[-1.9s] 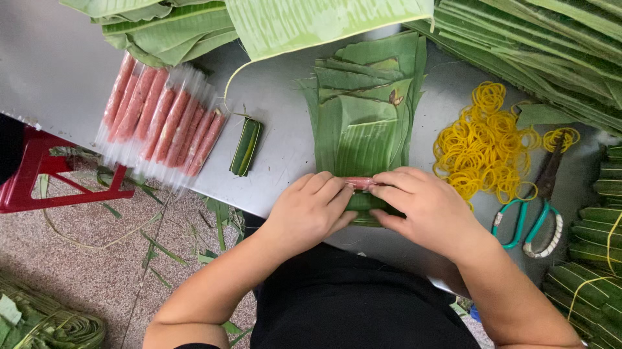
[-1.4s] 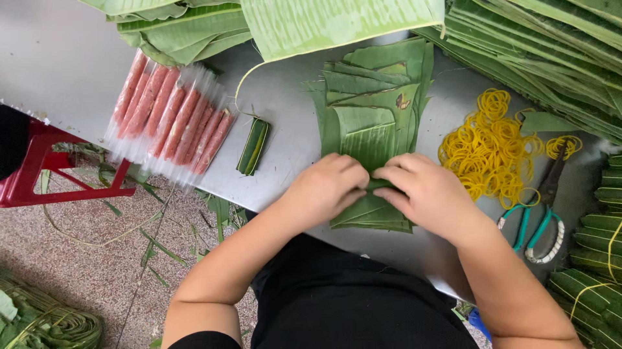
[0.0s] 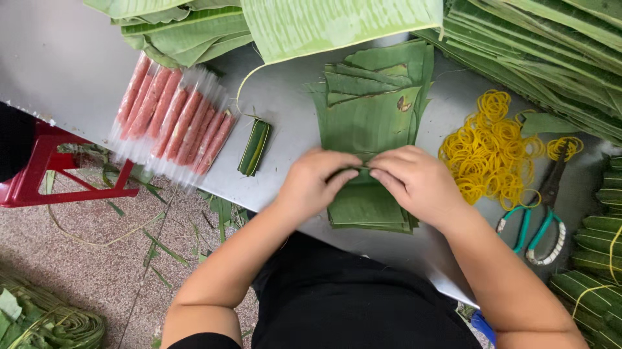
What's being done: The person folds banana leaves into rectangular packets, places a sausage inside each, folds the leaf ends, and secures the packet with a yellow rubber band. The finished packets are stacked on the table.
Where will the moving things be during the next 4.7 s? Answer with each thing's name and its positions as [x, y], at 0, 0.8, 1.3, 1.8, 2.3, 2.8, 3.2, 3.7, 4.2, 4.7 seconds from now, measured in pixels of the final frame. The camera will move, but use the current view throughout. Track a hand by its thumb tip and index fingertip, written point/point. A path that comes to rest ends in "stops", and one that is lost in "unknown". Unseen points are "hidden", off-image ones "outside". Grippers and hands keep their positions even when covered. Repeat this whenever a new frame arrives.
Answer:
banana leaf packet: [363, 167] [363, 151] [356, 120] [348, 181] [362, 207] [355, 212] [382, 220] [360, 223] [367, 223] [365, 220]
left hand: [357, 175]/[357, 163] [352, 173]/[354, 154] [341, 135]/[346, 101] [358, 203]/[361, 162] [352, 249]/[354, 150] [360, 225]/[359, 163] [355, 217]/[384, 210] [363, 222]/[359, 174] [358, 189]/[380, 182] [361, 212]/[378, 198]
right hand: [372, 175]/[371, 164] [373, 168]/[368, 142] [360, 135]/[365, 99] [364, 183]/[355, 154] [366, 242]/[361, 182] [363, 237]/[354, 188] [364, 222]/[361, 213] [362, 223]/[363, 184] [359, 216]/[358, 206] [373, 223]/[349, 203]

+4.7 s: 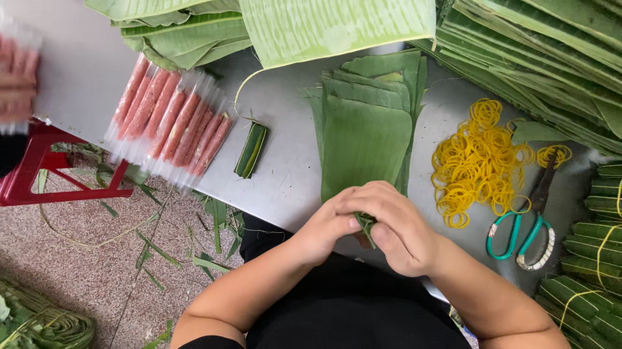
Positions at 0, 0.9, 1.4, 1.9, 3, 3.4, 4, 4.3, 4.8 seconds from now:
banana leaf packet: [364, 225] [359, 199] [383, 226] [368, 218] [354, 178] [328, 175] [357, 182] [359, 226] [275, 148]
yellow rubber band: hidden hidden hidden hidden [352, 184] [361, 196] [352, 183] [380, 226] hidden
left hand: [360, 217]/[377, 203] [359, 241]/[350, 168] [373, 243]/[380, 191] [373, 255]/[361, 174] [355, 220]/[353, 144] [353, 201]/[303, 131] [371, 216]/[341, 143] [355, 270]/[371, 185] [273, 195]/[290, 162]
right hand: [372, 228]/[350, 208] [400, 235]/[386, 180] [388, 200]/[381, 197] [459, 150]/[464, 146] [362, 220]/[375, 219] [457, 222]/[402, 217] [368, 225]/[360, 185] [390, 193]/[364, 188] [340, 76]/[319, 82]

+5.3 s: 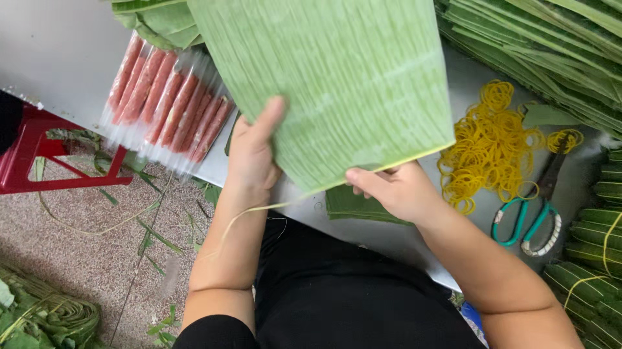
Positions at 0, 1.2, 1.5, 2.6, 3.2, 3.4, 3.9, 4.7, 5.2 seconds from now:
large banana leaf: [330, 82] [290, 83] [252, 74] [256, 101] [259, 131] [266, 125] [224, 108] [242, 127] [352, 217]
pale banana leaf strip: hidden hidden hidden hidden [337, 100] [347, 109] [296, 82] [333, 15] [318, 23]
left hand: [277, 103]/[288, 87] [297, 131]/[306, 114] [206, 111]/[229, 103] [300, 169]/[299, 150] [297, 181]/[300, 160] [301, 178]/[304, 156] [283, 159]/[278, 133] [267, 179]/[291, 123] [325, 147]/[365, 149]
right hand: [352, 173]/[349, 169] [374, 170]/[363, 172] [401, 167]/[384, 191] [316, 295]/[283, 266] [354, 158]/[352, 161] [361, 166]/[349, 166] [324, 270]/[317, 224] outside [350, 230]/[334, 209]

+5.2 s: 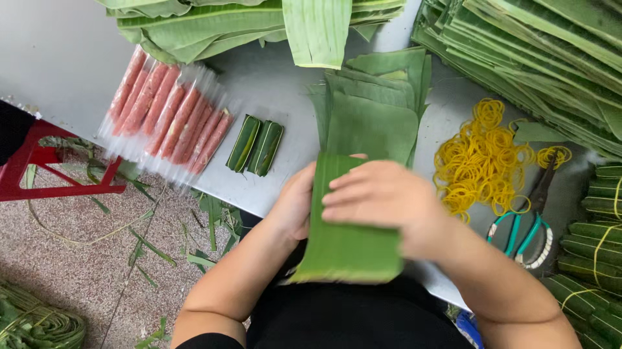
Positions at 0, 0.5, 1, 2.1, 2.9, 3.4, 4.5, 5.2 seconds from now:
large banana leaf: [352, 223] [359, 249] [417, 145] [370, 162] [371, 164] [373, 165] [370, 155] [375, 165]
pink wrapped sausage: [212, 143] [212, 143] [212, 143] [280, 181] [367, 188] [373, 186] hidden hidden
left hand: [325, 153]/[364, 156] [379, 232]/[385, 228] [336, 187]/[323, 174] [292, 189]/[288, 156] [345, 183]/[332, 192] [363, 195]/[365, 178] [251, 163]/[230, 153] [354, 226]/[359, 207]
right hand: [351, 235]/[335, 215] [364, 222]/[382, 210] [421, 184]/[430, 171] [357, 215]/[352, 184] [390, 194]/[401, 199] [379, 200]/[380, 183] [385, 186]/[371, 164] [388, 205]/[377, 178]

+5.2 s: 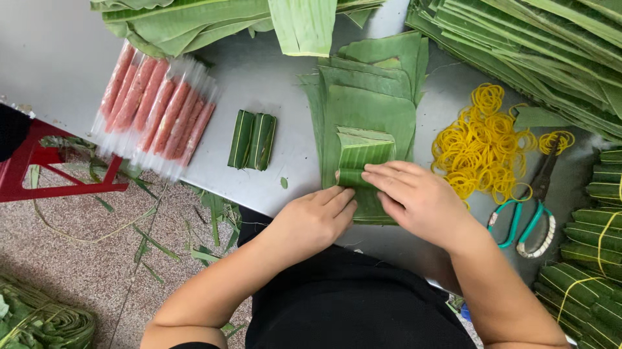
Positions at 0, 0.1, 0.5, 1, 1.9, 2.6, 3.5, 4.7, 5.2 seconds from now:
large banana leaf: [363, 160] [365, 160] [361, 157] [362, 159] [365, 147] hidden hidden hidden hidden
banana leaf wrapper packet: [371, 111] [371, 111] [371, 111] [371, 111] [363, 128] [360, 123] [345, 130] [352, 214] [356, 218]
left hand: [345, 223]/[349, 203] [339, 224]/[348, 205] [349, 223]/[357, 187] [345, 197]/[358, 179] [357, 164]/[355, 150] [353, 147]/[349, 129] [366, 145]/[363, 114] [349, 229]/[368, 182] [340, 215]/[363, 188]
right hand: [378, 199]/[366, 173] [381, 215]/[365, 173] [382, 227]/[364, 172] [378, 189]/[372, 171] [372, 175]/[370, 155] [370, 144]/[368, 117] [365, 157]/[375, 115] [356, 229]/[349, 202] [345, 230]/[343, 203]

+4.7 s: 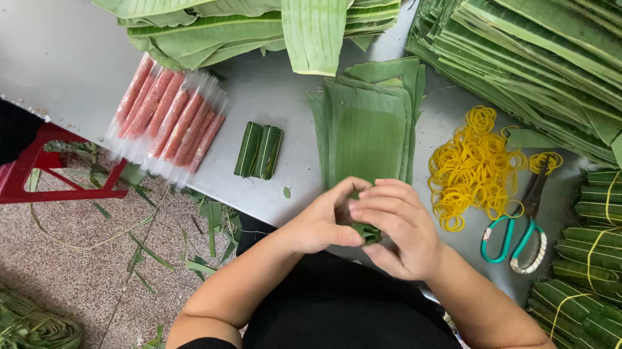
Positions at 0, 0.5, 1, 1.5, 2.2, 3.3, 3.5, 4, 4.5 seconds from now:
banana leaf wrapper packet: [365, 225] [368, 229] [370, 215] [366, 224] [348, 212] [329, 213] [338, 218] [349, 221] [243, 169]
yellow rubber band: hidden hidden hidden hidden [377, 180] [367, 185] [366, 201] [370, 225] hidden
left hand: [358, 240]/[374, 194] [349, 226]/[368, 200] [348, 220]/[377, 190] [372, 249]/[362, 187] [332, 264]/[367, 172] [360, 224]/[309, 182] [364, 243]/[324, 180] [358, 270]/[360, 177] [252, 208]/[241, 131]
right hand: [365, 239]/[359, 213] [353, 240]/[353, 213] [385, 203]/[376, 194] [439, 157]/[449, 149] [378, 205]/[381, 199] [387, 201]/[360, 173] [360, 219]/[346, 186] [371, 213]/[357, 184] [351, 155]/[327, 149]

